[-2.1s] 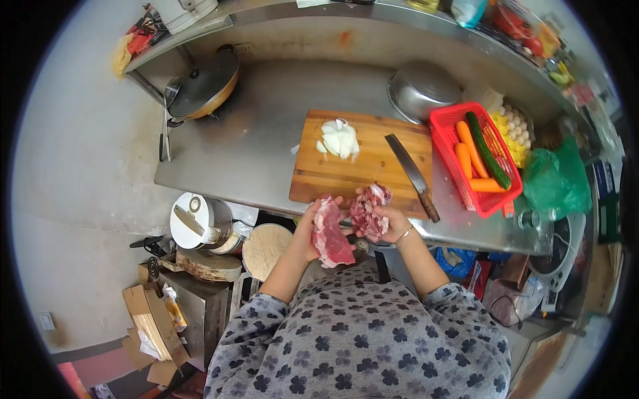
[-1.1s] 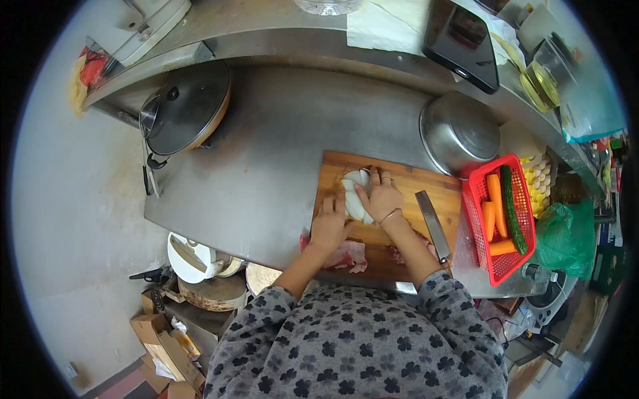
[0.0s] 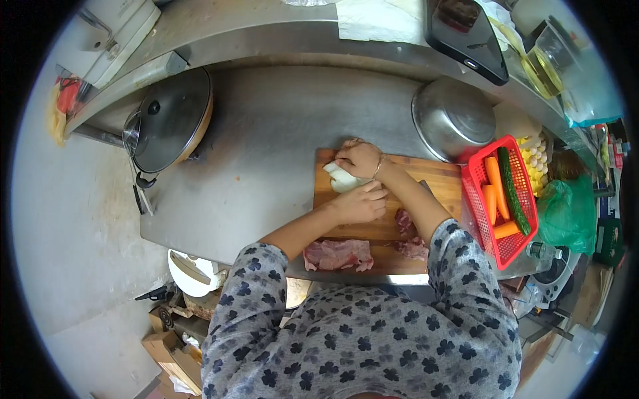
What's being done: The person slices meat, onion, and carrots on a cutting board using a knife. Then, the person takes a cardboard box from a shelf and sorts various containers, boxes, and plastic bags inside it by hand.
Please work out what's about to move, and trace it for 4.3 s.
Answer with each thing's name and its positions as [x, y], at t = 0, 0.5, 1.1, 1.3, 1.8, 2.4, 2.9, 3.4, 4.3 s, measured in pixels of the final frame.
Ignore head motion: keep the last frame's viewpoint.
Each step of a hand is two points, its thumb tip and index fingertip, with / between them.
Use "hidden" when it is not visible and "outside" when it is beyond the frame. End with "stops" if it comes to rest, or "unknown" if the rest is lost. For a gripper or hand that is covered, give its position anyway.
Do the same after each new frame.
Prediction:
kitchen knife: [426, 188] [426, 188] [426, 188] [426, 188] [427, 210] [427, 209] [428, 216] [395, 228] [355, 230]
large slab of raw pork: [337, 254] [337, 254] [337, 254] [337, 254] [337, 254] [337, 254] [337, 254] [350, 238] [349, 263]
ragged fatty piece of raw pork: [409, 237] [409, 237] [409, 237] [409, 237] [427, 242] [424, 235] [408, 230] stops
left hand: [376, 211]/[377, 208] [378, 215]/[379, 211] [364, 223]/[369, 219] [352, 218]/[355, 215] [432, 266]/[441, 236] [436, 251]/[440, 235] [399, 252]/[396, 230] [340, 247]/[339, 228] [360, 272]/[356, 264]
right hand: [339, 163]/[339, 160] [339, 163]/[339, 159] [346, 160]/[344, 146] [396, 168]/[396, 153] [450, 262]/[456, 244] [465, 266]/[468, 251] [460, 278]/[464, 263] [434, 296]/[439, 282] [384, 276]/[390, 270]

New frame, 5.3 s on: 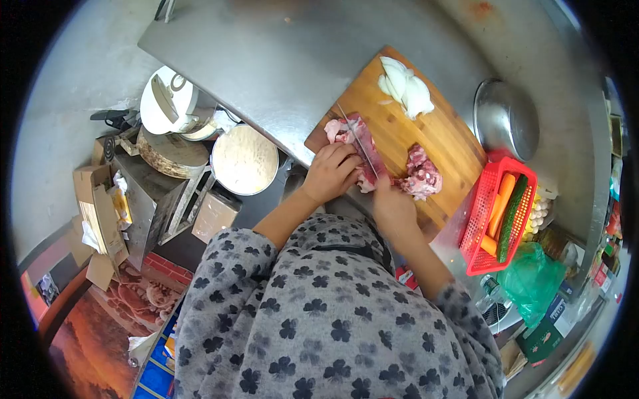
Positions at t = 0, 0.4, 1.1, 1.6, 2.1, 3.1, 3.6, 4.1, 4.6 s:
kitchen knife: [361, 148] [364, 155] [365, 160] [364, 151] [364, 155] [392, 206] [408, 229] [396, 177] [408, 200]
large slab of raw pork: [356, 150] [358, 145] [360, 150] [358, 151] [360, 151] [402, 167] [477, 175] stops
lean strip of raw pork: hidden hidden hidden hidden hidden hidden [395, 179] [377, 164] [413, 174]
left hand: [358, 171]/[359, 160] [357, 168]/[358, 158] [364, 182]/[358, 167] [355, 164]/[357, 146] [354, 164]/[356, 148] [398, 189]/[415, 166] [405, 164]/[420, 151] [367, 163]/[369, 153] [400, 173]/[409, 165]
right hand: [382, 193]/[385, 183] [383, 204]/[387, 196] [385, 209]/[388, 200] [377, 188]/[385, 184] [380, 194]/[384, 186] [394, 239]/[401, 236] [400, 266]/[406, 265] [375, 222]/[387, 217] [381, 235]/[394, 231]

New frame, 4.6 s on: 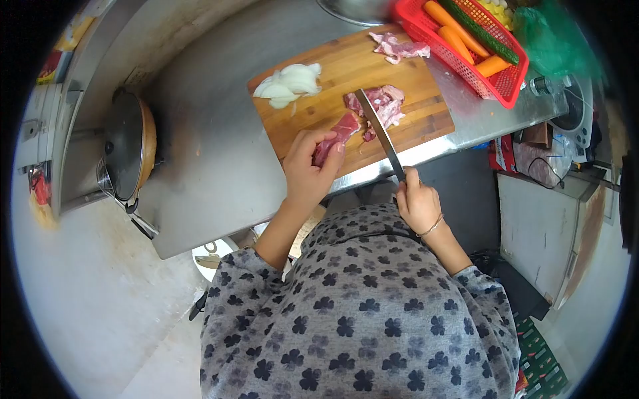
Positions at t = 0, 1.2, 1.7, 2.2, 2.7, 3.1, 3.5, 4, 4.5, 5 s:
kitchen knife: [383, 139] [340, 126] [349, 148] [356, 153] [360, 149] [356, 150] [342, 155] [346, 148] [311, 142] [336, 155]
lean strip of raw pork: [335, 139] [328, 149] [328, 148] [322, 157] [320, 159] [320, 159] [318, 155] [321, 158] [320, 161] [297, 171]
left hand: [336, 146]/[331, 134] [347, 150]/[346, 143] [340, 151]/[338, 144] [338, 152]/[335, 144] [319, 137]/[318, 131] [304, 117]/[301, 114] [332, 155]/[329, 147] [329, 159]/[327, 151] [328, 163]/[326, 155] [296, 174]/[292, 161]
right hand: [401, 185]/[405, 170] [374, 165]/[371, 155] [389, 184]/[386, 175] [391, 186]/[389, 177] [391, 190]/[390, 180] [386, 189]/[391, 183] [378, 190]/[375, 181] [387, 177]/[384, 169] [351, 171]/[346, 161] [374, 186]/[370, 176]

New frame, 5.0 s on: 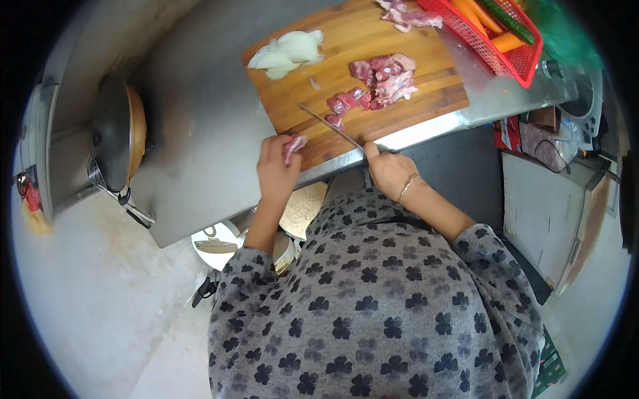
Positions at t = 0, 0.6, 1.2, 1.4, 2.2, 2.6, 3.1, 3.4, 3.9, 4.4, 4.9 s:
kitchen knife: [336, 131] [356, 127] [344, 121] [363, 136] [364, 123] [359, 120] [402, 115] [356, 139] [369, 116] [331, 115] [323, 115]
lean strip of raw pork: [294, 149] [319, 128] [305, 139] [309, 134] [306, 130] [293, 137] [293, 138] [294, 139] [339, 127] [338, 130] [333, 130]
left hand: [292, 152]/[288, 138] [324, 130]/[321, 124] [300, 108]/[300, 99] [304, 92]/[307, 84] [336, 124]/[328, 114] [346, 137]/[342, 132] [364, 88]/[357, 73] [300, 140]/[285, 123] [345, 142]/[341, 120] [344, 136]/[341, 128] [343, 137]/[339, 131]
right hand: [379, 165]/[375, 154] [398, 164]/[395, 153] [384, 159]/[379, 150] [407, 177]/[404, 166] [400, 163]/[399, 154] [396, 160]/[393, 147] [417, 165]/[425, 160] [391, 174]/[396, 169] [395, 161]/[401, 154] [371, 151]/[372, 143] [369, 148]/[368, 141]

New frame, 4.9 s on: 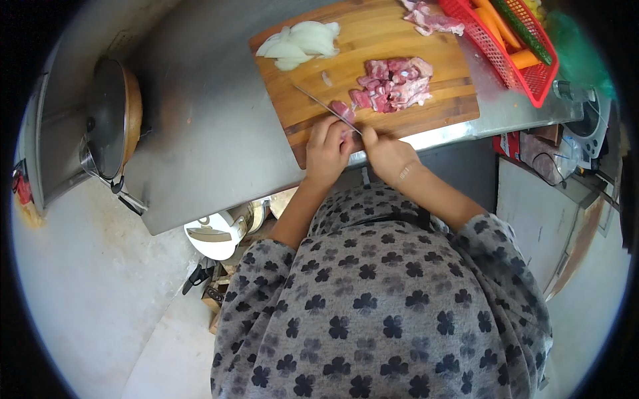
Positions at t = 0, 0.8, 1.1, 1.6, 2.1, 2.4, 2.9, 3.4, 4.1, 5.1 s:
kitchen knife: [332, 111] [340, 126] [327, 118] [336, 123] [358, 137] [331, 132] [351, 148] [353, 117] [426, 125] [324, 140]
large slab of raw pork: [432, 20] [432, 20] [432, 20] [432, 20] [432, 20] [432, 20] [432, 20] [432, 20] [330, 36] [221, 147]
lean strip of raw pork: [341, 128] [336, 139] [339, 140] [334, 140] [333, 137] [333, 137] [336, 138] [325, 127] hidden hidden
left hand: [350, 135]/[348, 129] [340, 142]/[334, 134] [343, 143]/[341, 136] [340, 141]/[336, 135] [336, 148]/[328, 139] [333, 147]/[328, 137] [336, 149]/[330, 140] [327, 127]/[324, 124] [319, 51]/[317, 31] [230, 160]/[224, 146]
right hand: [375, 148]/[375, 140] [379, 163]/[380, 155] [371, 159]/[372, 150] [384, 163]/[382, 154] [394, 176]/[398, 168] [371, 171]/[370, 160] [388, 181]/[389, 172] [382, 155]/[389, 148] [427, 177]/[436, 170] [360, 164]/[363, 154]

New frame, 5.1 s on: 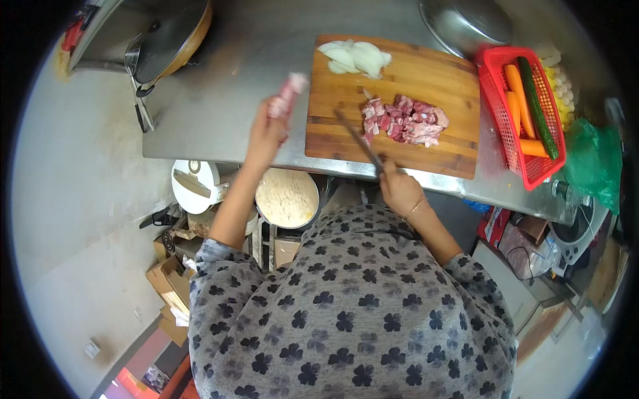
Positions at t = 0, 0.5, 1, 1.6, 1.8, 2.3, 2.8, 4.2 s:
kitchen knife: [362, 145] [366, 119] [383, 156] [375, 141] [349, 118] [374, 157] [380, 131] [375, 128]
large slab of raw pork: [286, 99] [335, 135] [336, 133] [338, 134] [334, 136] [328, 138] [333, 135] [326, 135]
left hand: [282, 116]/[281, 103] [358, 142]/[356, 124] [356, 132]/[355, 121] [358, 142]/[357, 130] [353, 144]/[353, 131] [350, 139]/[350, 131] [346, 148]/[348, 136] [322, 143]/[323, 126]
right hand: [382, 177]/[388, 171] [386, 166]/[391, 157] [403, 198]/[406, 189] [396, 184]/[397, 177] [374, 160]/[375, 154] [393, 199]/[395, 189] [396, 174]/[400, 168] [388, 164]/[395, 157]

